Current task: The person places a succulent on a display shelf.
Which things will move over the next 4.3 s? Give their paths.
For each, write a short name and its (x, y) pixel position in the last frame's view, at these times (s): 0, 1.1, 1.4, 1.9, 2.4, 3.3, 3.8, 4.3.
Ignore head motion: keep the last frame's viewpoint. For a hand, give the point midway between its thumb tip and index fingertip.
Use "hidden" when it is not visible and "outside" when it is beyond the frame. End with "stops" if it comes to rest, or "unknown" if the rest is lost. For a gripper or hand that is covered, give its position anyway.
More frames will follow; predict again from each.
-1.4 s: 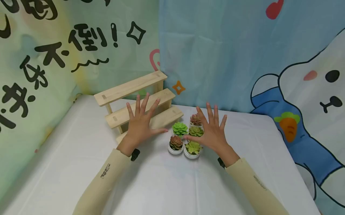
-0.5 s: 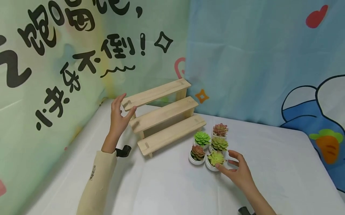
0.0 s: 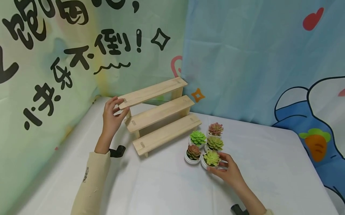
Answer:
yellow-green succulent in round white pot: (211, 160) (213, 162) (214, 161) (213, 156) (206, 142) (189, 126) (181, 117) (175, 107)
right hand: (221, 155) (221, 158) (223, 158) (223, 153) (216, 139) (200, 124) (192, 115) (188, 106)

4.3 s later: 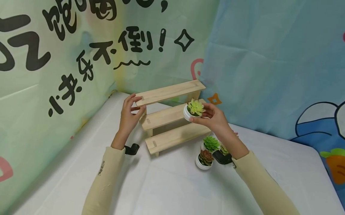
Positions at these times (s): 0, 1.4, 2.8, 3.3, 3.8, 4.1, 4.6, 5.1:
yellow-green succulent in round white pot: (194, 110) (173, 91) (158, 88) stops
right hand: (206, 110) (186, 92) (175, 91) (191, 96) (219, 113) (227, 121) (236, 133) (244, 142)

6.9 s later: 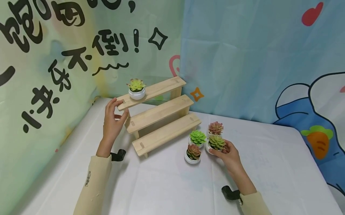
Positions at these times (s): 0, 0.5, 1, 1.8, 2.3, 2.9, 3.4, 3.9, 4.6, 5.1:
olive-green succulent in round white pot: (216, 144) (216, 142) (217, 139) (221, 127) (215, 120) (205, 113) (194, 108) (188, 99) (176, 90) (169, 86)
right hand: (224, 141) (224, 139) (226, 136) (228, 123) (224, 117) (214, 111) (204, 106) (198, 98) (187, 91) (180, 86)

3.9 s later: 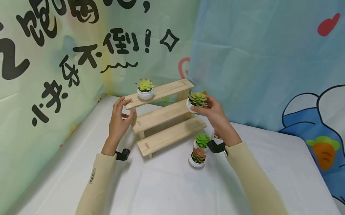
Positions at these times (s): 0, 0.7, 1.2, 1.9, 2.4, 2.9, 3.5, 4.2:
olive-green succulent in round white pot: (197, 102) (185, 93) (178, 88) (172, 83) stops
right hand: (206, 101) (195, 93) (189, 88) (183, 84) (182, 83) (182, 84) (190, 87) (200, 96)

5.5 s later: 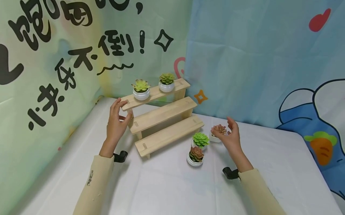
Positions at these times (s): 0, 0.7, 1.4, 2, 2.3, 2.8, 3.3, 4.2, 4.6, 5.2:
pink succulent in square white pot: (218, 133) (218, 132) (219, 132) (215, 124) (208, 117) (190, 112) (173, 111) (155, 109) (150, 110) (150, 111)
right hand: (229, 122) (226, 131) (227, 130) (223, 121) (216, 115) (200, 110) (183, 109) (166, 108) (161, 109) (162, 110)

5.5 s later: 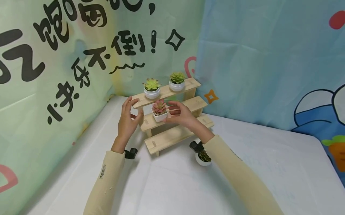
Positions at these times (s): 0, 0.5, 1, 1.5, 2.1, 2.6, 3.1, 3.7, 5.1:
red-brown succulent in round white pot: (204, 158) (204, 158) (204, 158) (204, 158) (205, 156) (204, 156) (205, 156) (205, 155) (193, 115)
right hand: (179, 110) (197, 114) (210, 127) (223, 143) (218, 154) (217, 154) (217, 155) (217, 153) (205, 115)

